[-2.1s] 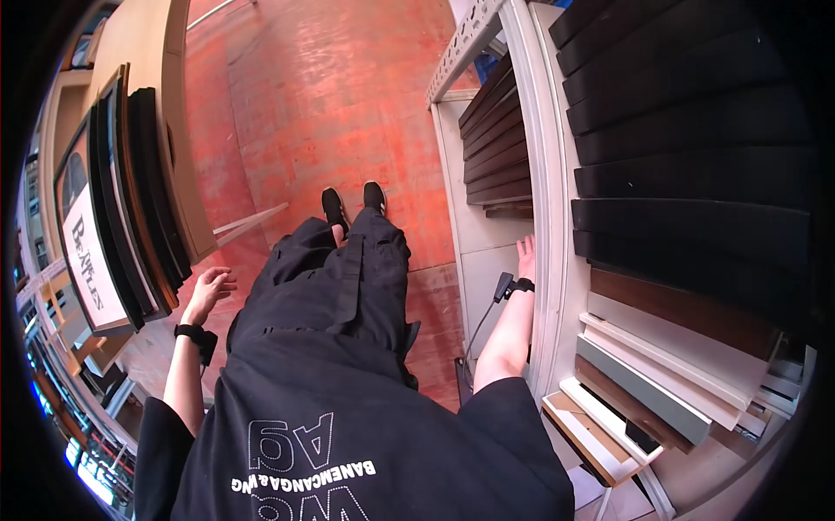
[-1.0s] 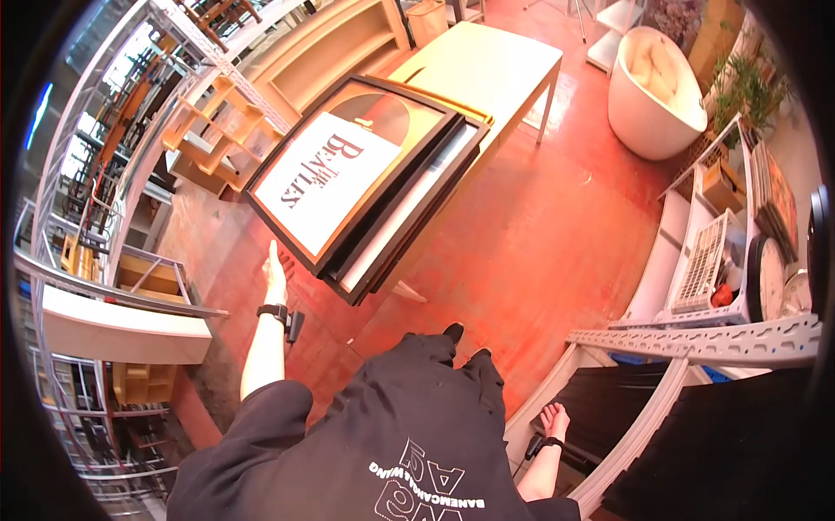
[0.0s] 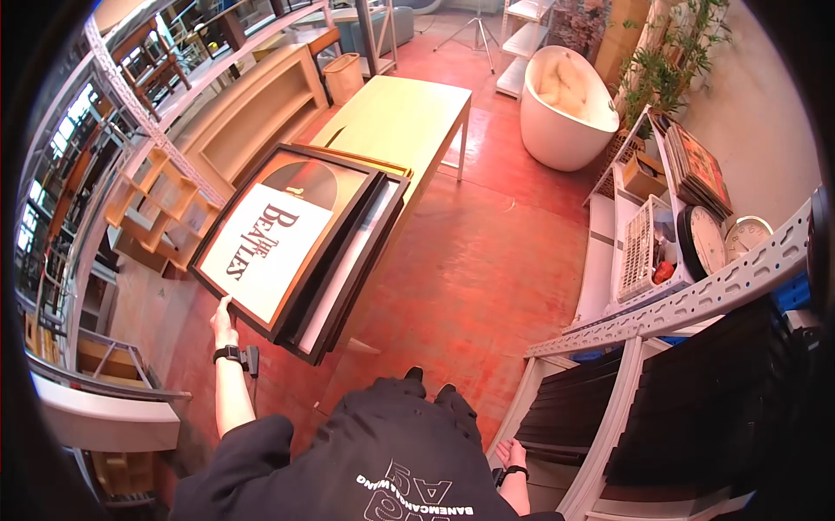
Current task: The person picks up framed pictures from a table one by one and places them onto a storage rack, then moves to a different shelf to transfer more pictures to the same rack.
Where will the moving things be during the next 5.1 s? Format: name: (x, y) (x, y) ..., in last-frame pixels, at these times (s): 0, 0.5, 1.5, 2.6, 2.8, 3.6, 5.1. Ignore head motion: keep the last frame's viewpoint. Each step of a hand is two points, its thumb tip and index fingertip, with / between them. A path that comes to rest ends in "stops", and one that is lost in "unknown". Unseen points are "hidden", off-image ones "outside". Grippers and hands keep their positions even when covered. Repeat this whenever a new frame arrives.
black-framed Beatles picture: (279, 234) (266, 219) (274, 142) (517, 316) (537, 357) (519, 427) (529, 473)
left hand: (229, 297)/(231, 297) (195, 258)/(204, 253) (210, 145)/(197, 131) (533, 312)/(527, 291) (549, 366)/(542, 346) (510, 455)/(518, 448) (391, 366)/(390, 365)
right hand: (513, 440)/(508, 439) (506, 441)/(501, 441) (499, 446)/(493, 445) (577, 364)/(571, 362) (552, 347)/(554, 360) (517, 453)/(531, 450) (545, 496)/(546, 503)

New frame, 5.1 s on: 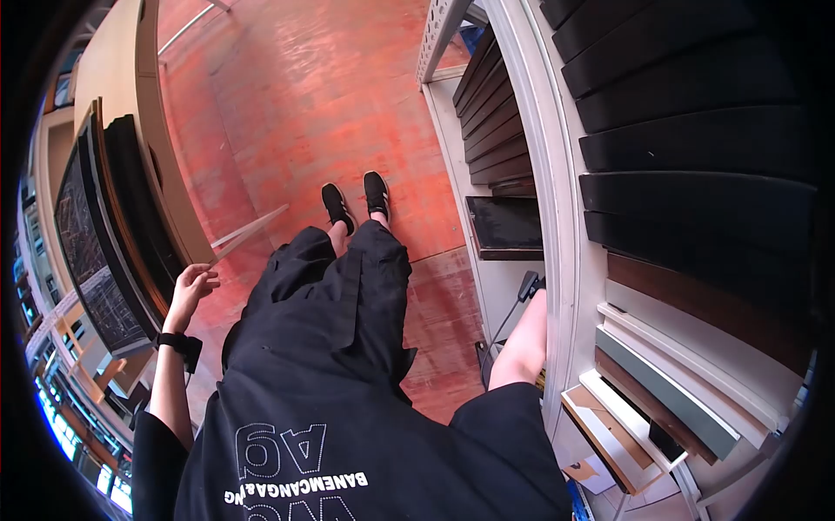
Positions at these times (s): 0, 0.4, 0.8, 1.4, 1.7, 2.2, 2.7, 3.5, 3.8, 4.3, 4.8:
black-framed Beatles picture: (506, 227) (505, 217) (513, 212) (513, 201) hidden hidden hidden hidden hidden hidden hidden
black-framed dark diagram picture: (94, 247) (94, 247) (94, 247) (94, 247) (94, 247) (94, 247) (97, 267) (95, 267) (71, 293) (48, 299) hidden
left hand: (203, 272)/(210, 267) (214, 295)/(219, 290) (209, 296)/(213, 291) (213, 302)/(218, 297) (199, 334)/(207, 327) (128, 352)/(142, 351) (134, 343)/(140, 351) (129, 349)/(128, 349) (85, 381)/(87, 378) unknown
right hand: (546, 248)/(554, 253) (526, 229)/(530, 232) (538, 221)/(541, 220) (509, 225)/(509, 232) (430, 258)/(426, 262) (413, 177)/(408, 181) (395, 244)/(397, 254) (406, 213)/(406, 213) (405, 213)/(403, 216) (414, 229)/(411, 230) (424, 248)/(419, 249)

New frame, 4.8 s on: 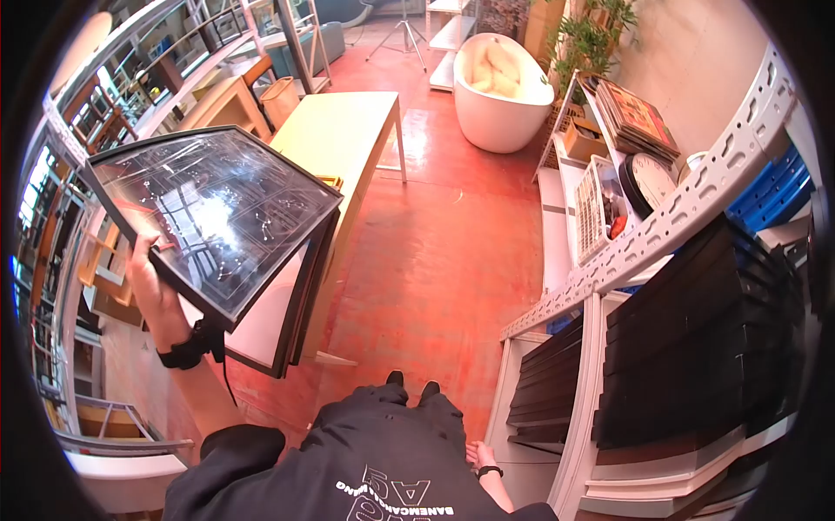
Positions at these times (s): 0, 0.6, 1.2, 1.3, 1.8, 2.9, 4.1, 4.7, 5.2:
black-framed dark diagram picture: (215, 215) (441, 305) (499, 373) (502, 382) (505, 411) (500, 489) (530, 442) hidden hidden
black-framed pale pink and blue picture: (261, 326) (261, 326) (261, 326) (261, 326) (261, 326) (261, 326) (261, 326) (261, 326) (235, 271)
left hand: (151, 235)/(154, 232) (434, 300)/(412, 288) (513, 398)/(492, 386) (514, 411)/(495, 397) (519, 442)/(506, 442) (405, 352)/(405, 355) (349, 382)/(346, 382) (251, 378)/(261, 378) (220, 340)/(220, 349)
right hand: (476, 442)/(470, 442) (529, 390)/(530, 383) (495, 429)/(512, 418) (494, 437)/(511, 424) (500, 464)/(510, 463) (522, 507)/(519, 510) (548, 455)/(544, 454) (482, 446)/(473, 449) (495, 414)/(489, 416)

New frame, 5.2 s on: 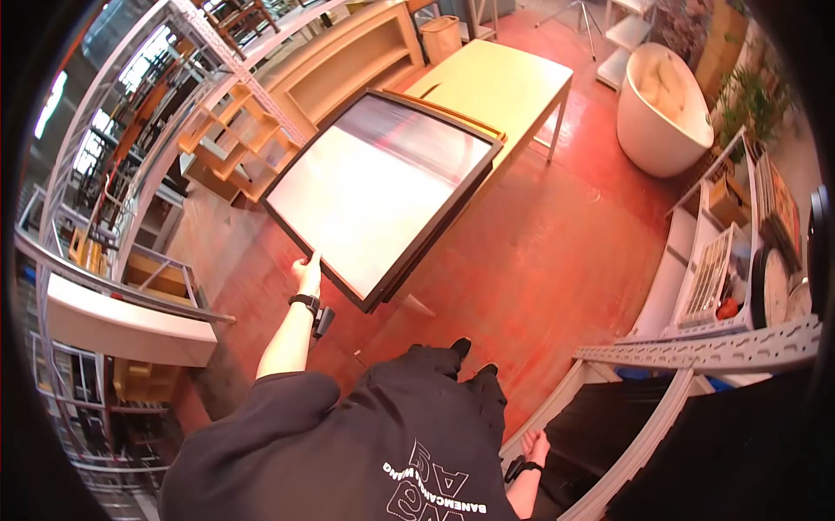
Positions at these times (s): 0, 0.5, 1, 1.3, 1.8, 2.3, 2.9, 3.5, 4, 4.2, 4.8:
black-framed pale pink and blue picture: (376, 193) (370, 187) (356, 170) (368, 157) (403, 151) (555, 253) (566, 422) (498, 488) (461, 519) (483, 512) (531, 488)
left hand: (317, 251)/(312, 259) (311, 249)/(302, 258) (277, 193)/(290, 189) (278, 168)/(288, 164) (312, 148)/(321, 143) (527, 210)/(521, 217) (557, 432)/(554, 430) (557, 415)/(549, 419) (469, 335)/(467, 340) (470, 339)/(468, 342) (441, 341)/(439, 343)
right hand: (541, 431)/(534, 430) (513, 440)/(506, 439) (528, 430)/(522, 429) (522, 433)/(515, 433) (520, 441)/(514, 439) (600, 450)/(623, 423) (521, 481)/(541, 477) (454, 518)/(457, 519) outside outside (532, 515)/(532, 517)

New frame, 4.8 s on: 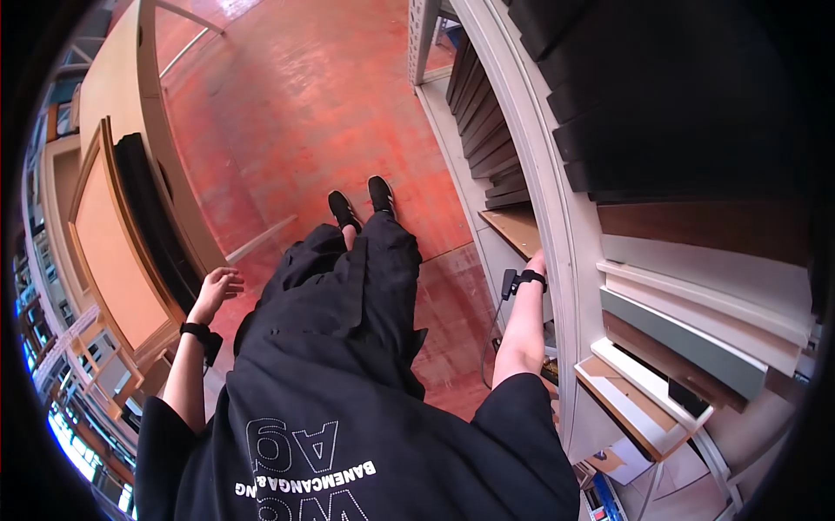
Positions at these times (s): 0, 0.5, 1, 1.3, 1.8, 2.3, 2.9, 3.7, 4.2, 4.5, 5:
black-framed pale pink and blue picture: (514, 229) (507, 206) hidden hidden hidden hidden hidden hidden hidden hidden hidden
gold picture frames: (120, 247) (120, 247) (120, 247) (120, 247) (126, 258) (88, 290) (77, 210) (97, 170) (111, 162) (188, 91) (418, 198)
left hand: (230, 273)/(237, 272) (229, 286)/(237, 283) (217, 327)/(226, 322) (158, 351)/(172, 343) (160, 342)/(168, 341) (98, 375)/(101, 366) (53, 273)/(60, 278) (85, 215)/(95, 244) (109, 180)/(98, 208) (180, 138)/(168, 134) (222, 246)/(225, 242)
right hand: (550, 250)/(554, 248) (547, 218)/(552, 218) (444, 270)/(438, 277) (415, 250)/(413, 253) (439, 212)/(437, 218) (406, 229)/(408, 231) (436, 255)/(433, 256) (105, 226)/(68, 160) (148, 180)/(133, 165) (233, 131)/(241, 107) (446, 259)/(457, 251)

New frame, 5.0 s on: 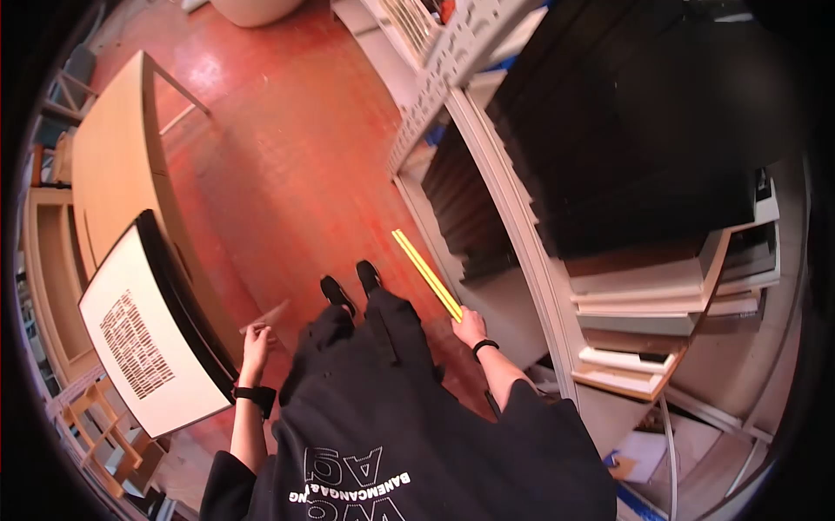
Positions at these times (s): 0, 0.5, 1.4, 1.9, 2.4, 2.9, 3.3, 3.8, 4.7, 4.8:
gold picture frames: (428, 276) (496, 385) (498, 291) (495, 279) (493, 277) (492, 278) hidden hidden hidden hidden
white picture with striped block print: (141, 339) (141, 339) (141, 339) (141, 339) (141, 339) (141, 339) (140, 346) (114, 354) (146, 233) (159, 218)
left hand: (266, 328)/(264, 323) (280, 300)/(280, 299) (264, 351)/(265, 349) (272, 366)/(273, 363) (277, 387)/(279, 385) (209, 421)/(220, 410) (193, 416)/(198, 410) (138, 435)/(133, 421) (112, 329)/(113, 309) (131, 304)/(127, 291)
right hand: (455, 320)/(462, 313) (509, 409)/(517, 409) (541, 293)/(546, 299) (525, 278)/(521, 284) (519, 269)/(505, 265) (489, 283)/(483, 290) (434, 290)/(432, 293) (436, 285)/(432, 288) (437, 293)/(432, 295) (437, 284)/(432, 286)

